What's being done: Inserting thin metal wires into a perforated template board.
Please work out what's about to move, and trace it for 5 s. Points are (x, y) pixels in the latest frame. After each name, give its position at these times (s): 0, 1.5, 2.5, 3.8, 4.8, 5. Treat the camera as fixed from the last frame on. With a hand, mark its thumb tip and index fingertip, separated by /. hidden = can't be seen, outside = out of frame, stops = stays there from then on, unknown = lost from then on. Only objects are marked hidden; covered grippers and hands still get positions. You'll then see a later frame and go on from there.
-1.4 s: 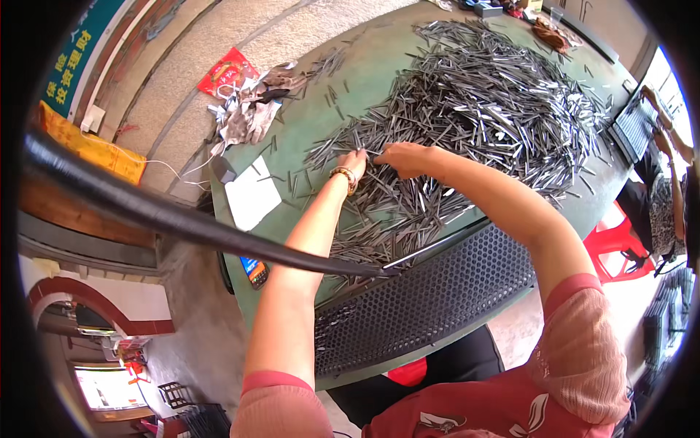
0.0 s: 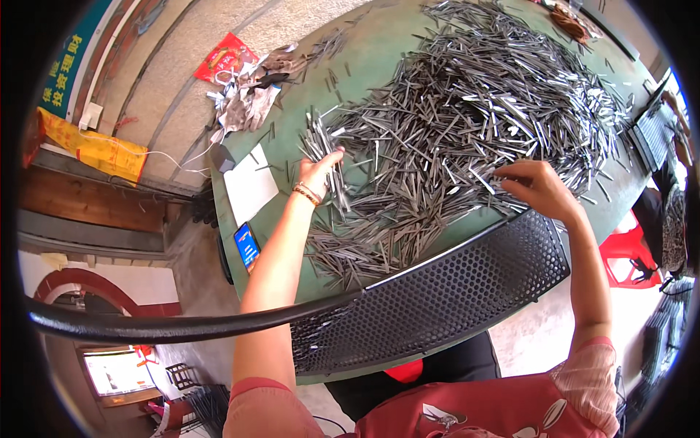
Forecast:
bundle of thin metal wires: (324, 159) (323, 154) (307, 164) (243, 241) (265, 259) (261, 285)
left hand: (340, 154)/(337, 146) (330, 142)/(335, 142) (323, 165)/(311, 162) (255, 247)/(259, 223) (278, 263)/(285, 253) (273, 293)/(281, 279)
right hand: (507, 187)/(500, 177) (537, 214)/(532, 202) (526, 242)/(519, 231) (256, 328)/(279, 249) (237, 206)/(245, 202) (232, 242)/(233, 240)

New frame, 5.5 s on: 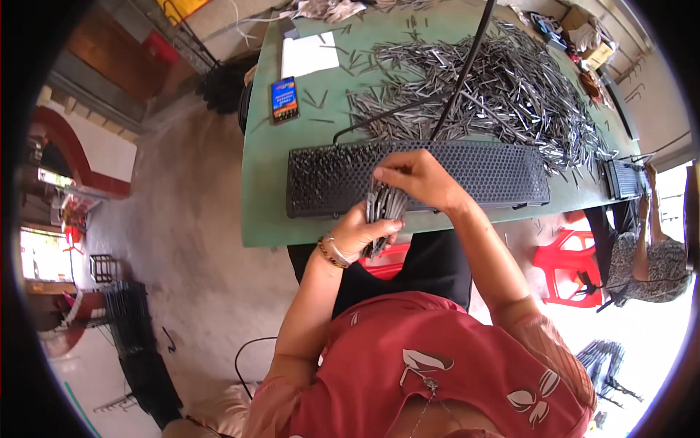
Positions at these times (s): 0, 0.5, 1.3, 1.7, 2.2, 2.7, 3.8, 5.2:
bundle of thin metal wires: (383, 214) (384, 228) (372, 230) (369, 228) (379, 225) (383, 228) (390, 228) (393, 230)
thin metal wire: hidden hidden hidden hidden (398, 190) (388, 145) hidden hidden
left hand: (397, 223)/(398, 214) (399, 234)/(397, 230) (385, 234)/(390, 229) (381, 232)/(384, 225) (390, 226)/(393, 220) (396, 228)/(401, 228) (402, 228)/(407, 225) (406, 231)/(408, 222)
right hand: (378, 170)/(376, 177) (379, 155)/(377, 156) (353, 157)/(352, 149) (369, 159)/(369, 151) (403, 172)/(402, 173) (396, 145)/(396, 137) (408, 135)/(411, 130) (414, 136)/(416, 124)

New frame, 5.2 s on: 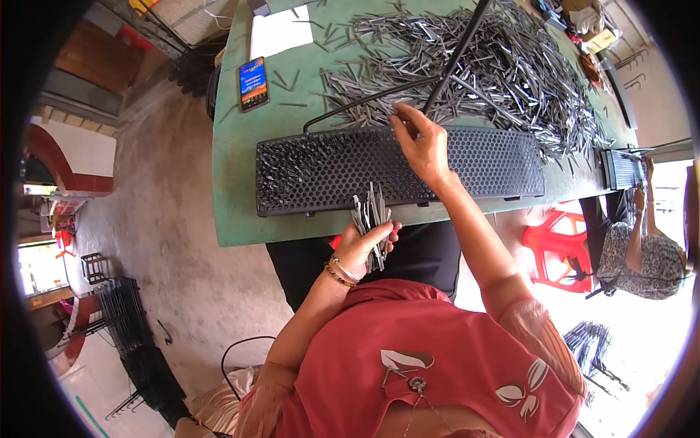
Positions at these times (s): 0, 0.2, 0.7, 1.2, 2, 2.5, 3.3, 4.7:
few thin metal wires: hidden hidden hidden (389, 170) (394, 119) hidden hidden hidden
right hand: (396, 121)/(398, 106) (389, 125)/(390, 110) (388, 138)/(390, 128) (392, 153)/(390, 153) (401, 126)/(398, 118) (396, 132)/(395, 122) (400, 137)/(385, 117) (366, 133)/(366, 125)

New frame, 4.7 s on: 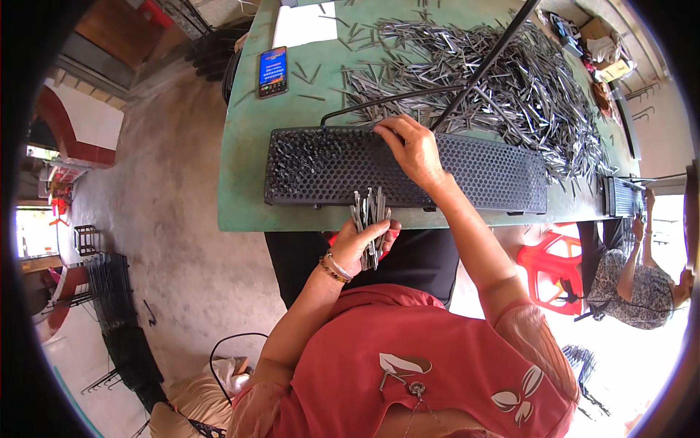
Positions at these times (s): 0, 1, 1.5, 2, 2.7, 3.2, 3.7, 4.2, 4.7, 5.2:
few thin metal wires: hidden hidden hidden hidden (385, 187) (403, 142) (399, 123) (395, 127) hidden hidden
right hand: (382, 132)/(383, 125) (392, 128)/(394, 123) (382, 145)/(385, 135) (383, 193)/(383, 193) (391, 168)/(386, 169) (411, 133)/(407, 130) (406, 127)/(405, 118) (400, 133)/(400, 124) stops

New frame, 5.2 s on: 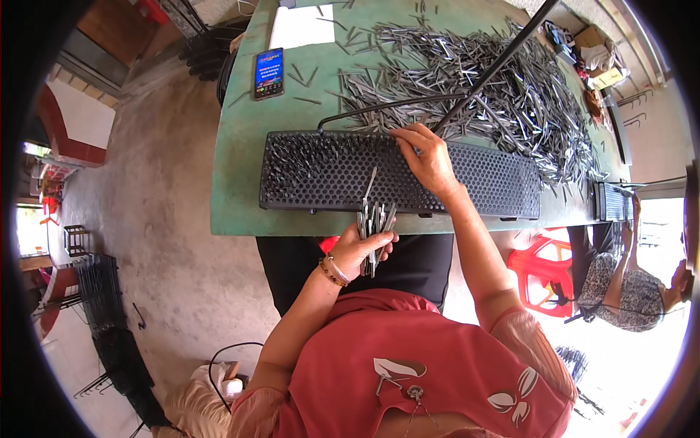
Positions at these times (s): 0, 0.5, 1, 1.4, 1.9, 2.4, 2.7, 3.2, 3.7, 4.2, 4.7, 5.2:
bundle of thin metal wires: (374, 233) (375, 233) (375, 234) (376, 234) (374, 235) (374, 235) (373, 234) (370, 231) (369, 232) (375, 231) (372, 235) (355, 237)
left hand: (389, 235)/(392, 225) (389, 236)/(393, 225) (390, 238)/(393, 227) (390, 238)/(394, 229) (389, 238)/(392, 226) (388, 239)/(392, 230) (388, 238)/(392, 230) (386, 233)/(388, 228) (385, 235)/(388, 234) (389, 233)/(393, 228) (387, 237)/(391, 226) (371, 239)/(375, 232)
right hand: (402, 142)/(395, 130) (400, 140)/(398, 130) (397, 147)/(395, 140) (394, 139)/(396, 132) (393, 148)/(396, 137) (395, 139)/(397, 134) (395, 139)/(395, 133) (395, 143)/(396, 137) (399, 128)/(404, 123) (420, 135)/(422, 132) (407, 142)/(408, 136) (385, 185)/(376, 169)

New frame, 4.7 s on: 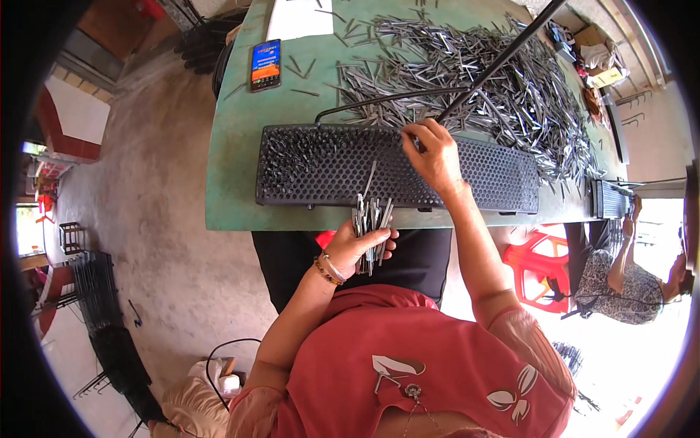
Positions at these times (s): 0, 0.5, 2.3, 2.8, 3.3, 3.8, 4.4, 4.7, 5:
bundle of thin metal wires: (371, 230) (353, 231) (365, 227) (366, 226) (365, 226) (365, 226) (355, 220) stops
thin metal wire: hidden hidden (379, 206) (394, 130) hidden hidden hidden hidden hidden
left hand: (386, 231)/(389, 221) (370, 234)/(374, 227) (383, 226)/(385, 223) (381, 227)/(383, 217) (380, 226)/(383, 218) (379, 226)/(382, 218) (371, 218)/(375, 213) (370, 219)/(373, 216) (370, 219)/(373, 218)
right hand: (407, 135)/(408, 129) (385, 179)/(376, 163) (379, 192)/(378, 190) (401, 133)/(403, 126) (395, 136)/(397, 128) (393, 142)/(391, 131) (374, 191)/(373, 189) (380, 152)/(380, 151) (369, 134)/(371, 126)

